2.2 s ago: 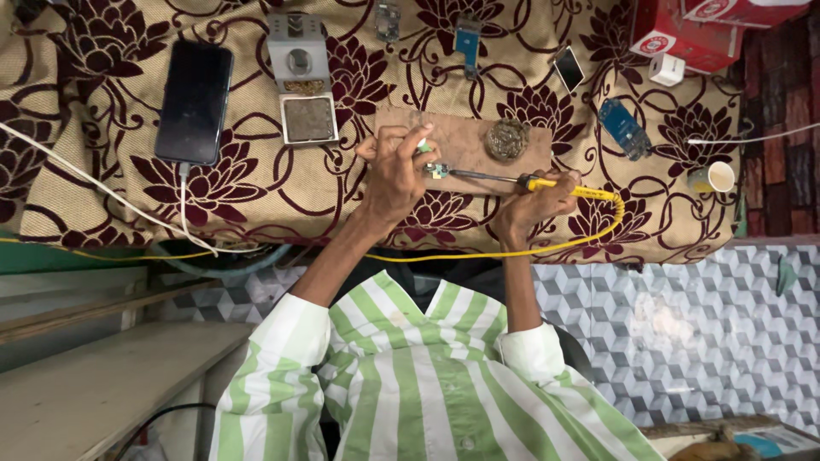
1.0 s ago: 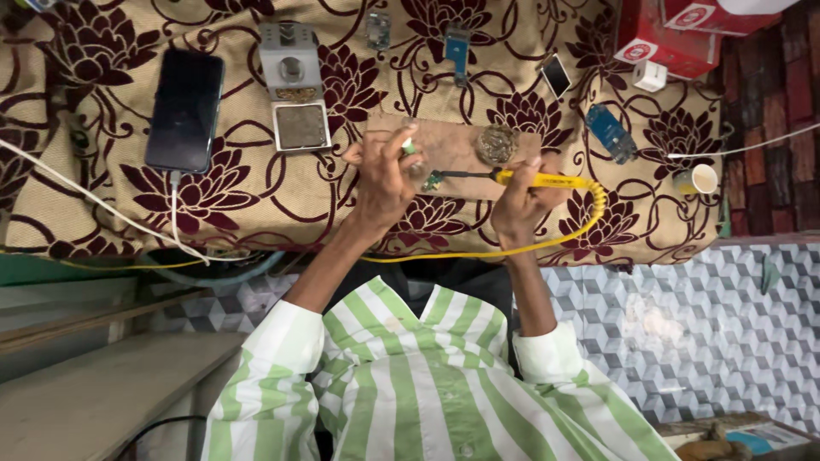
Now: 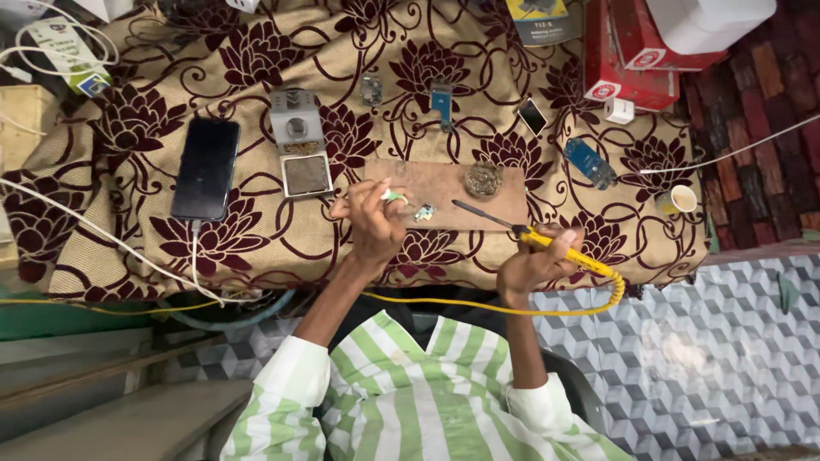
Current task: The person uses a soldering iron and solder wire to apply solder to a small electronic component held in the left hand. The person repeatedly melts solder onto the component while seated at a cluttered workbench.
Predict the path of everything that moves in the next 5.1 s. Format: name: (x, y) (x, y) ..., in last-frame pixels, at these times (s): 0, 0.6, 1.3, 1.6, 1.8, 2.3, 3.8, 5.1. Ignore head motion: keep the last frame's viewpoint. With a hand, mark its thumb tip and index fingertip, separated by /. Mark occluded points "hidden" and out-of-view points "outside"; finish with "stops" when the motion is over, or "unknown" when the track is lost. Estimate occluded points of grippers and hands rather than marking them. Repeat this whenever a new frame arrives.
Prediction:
yellow soldering iron: (533, 237) (548, 249) (553, 247) (555, 246) (556, 247) (558, 247) (530, 194) (534, 209)
small green and white hand tool: (392, 197) (416, 192) (416, 202) (403, 182) (400, 171) (404, 187) (404, 195) (398, 193)
left hand: (396, 199)/(388, 186) (424, 190)/(413, 172) (422, 206)/(409, 195) (413, 187)/(399, 172) (402, 175)/(392, 156) (412, 190)/(399, 172) (415, 197)/(403, 184) (403, 193)/(397, 176)
right hand: (572, 236)/(549, 238) (589, 250)/(565, 252) (594, 250)/(574, 252) (596, 253)/(574, 252) (596, 249)/(575, 250) (601, 248)/(577, 247) (560, 187)/(541, 199) (577, 208)/(548, 208)

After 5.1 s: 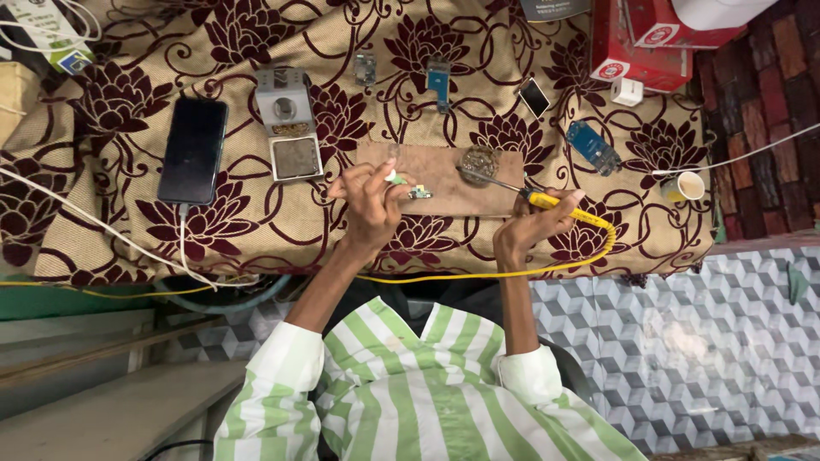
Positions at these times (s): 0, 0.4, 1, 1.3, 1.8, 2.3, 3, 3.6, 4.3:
yellow soldering iron: (538, 199) (534, 201) (521, 199) (521, 202) (517, 202) (507, 190) (472, 177) (477, 178) (560, 200)
small green and white hand tool: (396, 178) (399, 179) (412, 180) stops
right hand: (583, 198)/(553, 198) (574, 199)/(546, 204) (561, 192)/(538, 200) (562, 194)/(540, 202) (558, 192)/(535, 201) (535, 171)/(521, 186) (472, 165)/(478, 175) (474, 166)/(482, 176) (586, 202)/(563, 202)

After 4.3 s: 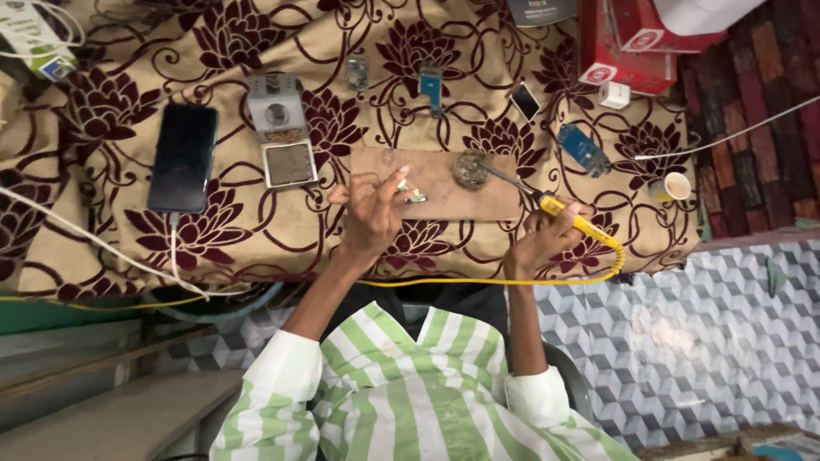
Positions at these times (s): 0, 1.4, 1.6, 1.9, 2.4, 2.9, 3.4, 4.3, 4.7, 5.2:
yellow soldering iron: (551, 205) (531, 195) (532, 196) (545, 214) (512, 220) (508, 221) (510, 218) (489, 187) (513, 199) (504, 196)
left hand: (394, 192)/(399, 175) (401, 194)/(400, 174) (402, 193)/(401, 172) (400, 191)/(403, 170) (403, 190)/(403, 170) (400, 189)/(403, 169) (399, 188)/(402, 168) (409, 186)/(403, 166) (406, 190)/(406, 166) (415, 187)/(404, 167)
right hand: (577, 206)/(554, 206) (557, 191)/(542, 199) (559, 191)/(545, 199) (574, 212)/(550, 216) (543, 214)/(526, 219) (541, 214)/(523, 219) (538, 211)/(521, 217) (503, 173)/(501, 189) (539, 181)/(528, 195) (526, 180)/(517, 190)

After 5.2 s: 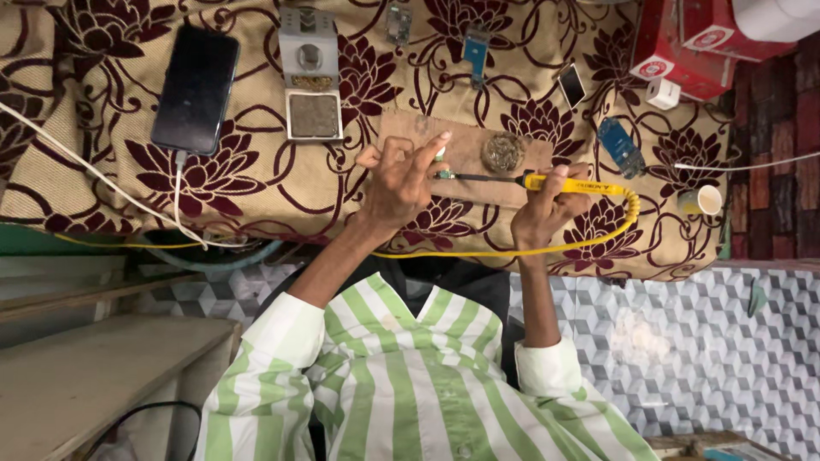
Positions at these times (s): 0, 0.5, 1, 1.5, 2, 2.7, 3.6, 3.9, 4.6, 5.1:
yellow soldering iron: (534, 182) (535, 176) (534, 186) (528, 180) (532, 183) (523, 170) (511, 205) (541, 235) (502, 187) (547, 218)
small green circuit board: (445, 174) (449, 174) (446, 177) (448, 173) (447, 175) (449, 174) (456, 171) (466, 168) stops
left hand: (442, 159)/(439, 136) (435, 155)/(443, 137) (438, 164)/(440, 144) (428, 159)/(438, 138) (432, 156)/(440, 135) (429, 160)/(441, 137) (434, 163)/(436, 145) (444, 167)/(431, 162) (433, 153)/(429, 133) (433, 157)/(435, 144)
right hand: (563, 168)/(549, 177) (565, 163)/(549, 171) (562, 171)/(550, 181) (556, 168)/(545, 176) (561, 170)/(549, 180) (536, 156)/(530, 163) (527, 200)/(523, 209) (562, 240)/(554, 242) (518, 185)/(502, 195) (568, 222)/(556, 225)

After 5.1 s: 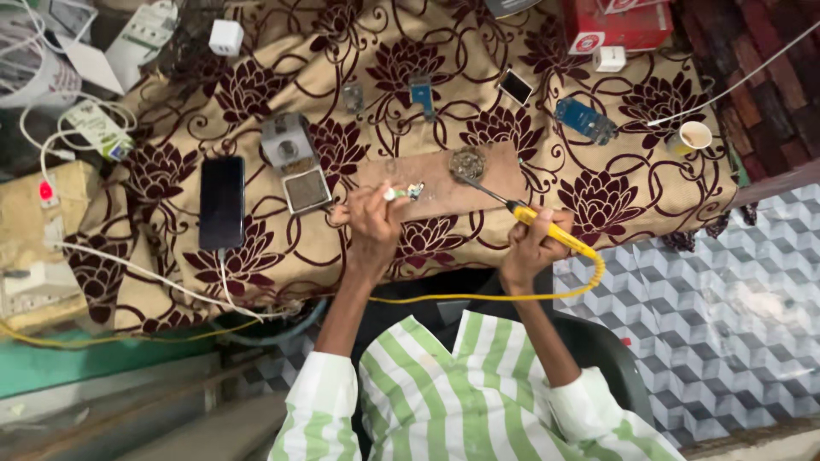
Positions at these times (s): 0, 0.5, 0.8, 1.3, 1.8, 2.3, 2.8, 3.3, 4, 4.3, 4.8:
yellow soldering iron: (524, 214) (548, 218) (540, 222) (544, 227) (546, 224) (546, 225) (527, 193) (506, 177) (530, 192) (526, 190) (531, 206)
small green and white hand tool: (395, 195) (392, 172) (375, 191) (383, 170) (372, 191) (369, 183) (388, 189) (387, 189) (379, 184) (391, 184) (389, 188)
left hand: (403, 193)/(392, 181) (398, 181)/(386, 168) (384, 195)/(372, 183) (395, 176)/(377, 162) (380, 192)/(362, 178) (379, 186)/(360, 172) (396, 192)/(381, 178) (394, 191)/(380, 175) (386, 187)/(369, 169) (396, 189)/(381, 170) (400, 188)/(380, 179)
right hand: (545, 211)/(537, 217) (569, 220)/(562, 225) (564, 221)/(556, 227) (568, 224)/(558, 228) (569, 220)/(559, 224) (569, 223)/(561, 229) (544, 188)/(536, 195) (520, 168)/(516, 184) (559, 176)/(536, 190) (557, 176)/(532, 184) (545, 211)/(538, 201)

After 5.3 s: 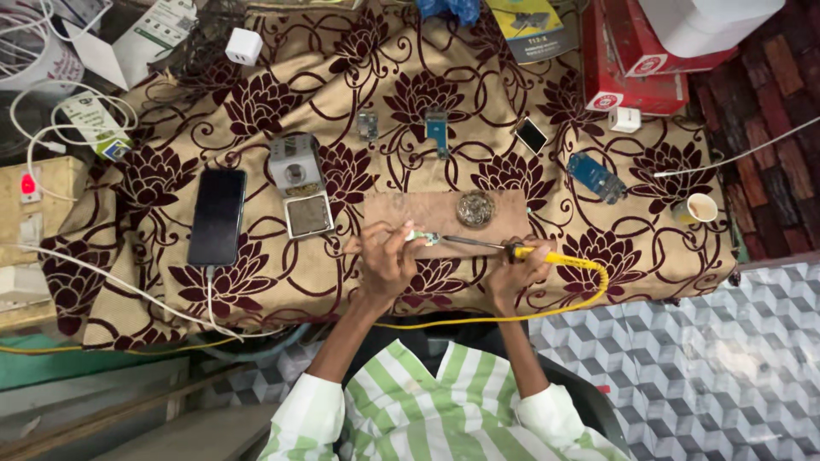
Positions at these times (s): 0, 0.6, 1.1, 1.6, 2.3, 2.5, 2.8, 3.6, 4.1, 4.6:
yellow soldering iron: (523, 252) (515, 246) (513, 244) (509, 246) (489, 247) (481, 241) (475, 228) (471, 233) (478, 239) (532, 231)
small green circuit board: (429, 238) (429, 234) (425, 238) (421, 241) (417, 245) stops
small green and white hand tool: (415, 236) (415, 231) (409, 230) (407, 226) (404, 230) (405, 230) (408, 231) (397, 224) stops
left hand: (422, 236)/(410, 225) (422, 232)/(411, 218) (418, 230)/(405, 213) (416, 232)/(398, 214) (413, 231)/(398, 213) (415, 232)/(399, 215) (413, 236)/(402, 221) (403, 226)/(392, 211) (402, 233)/(395, 219) (406, 233)/(393, 216)
right hand: (550, 246)/(530, 242) (539, 243)/(521, 243) (533, 235)/(519, 241) (526, 234)/(514, 241) (494, 232)/(494, 243) (481, 224)/(482, 241) (468, 212)/(473, 229) (460, 227)/(461, 228) (471, 229)/(475, 241) (548, 223)/(535, 227)

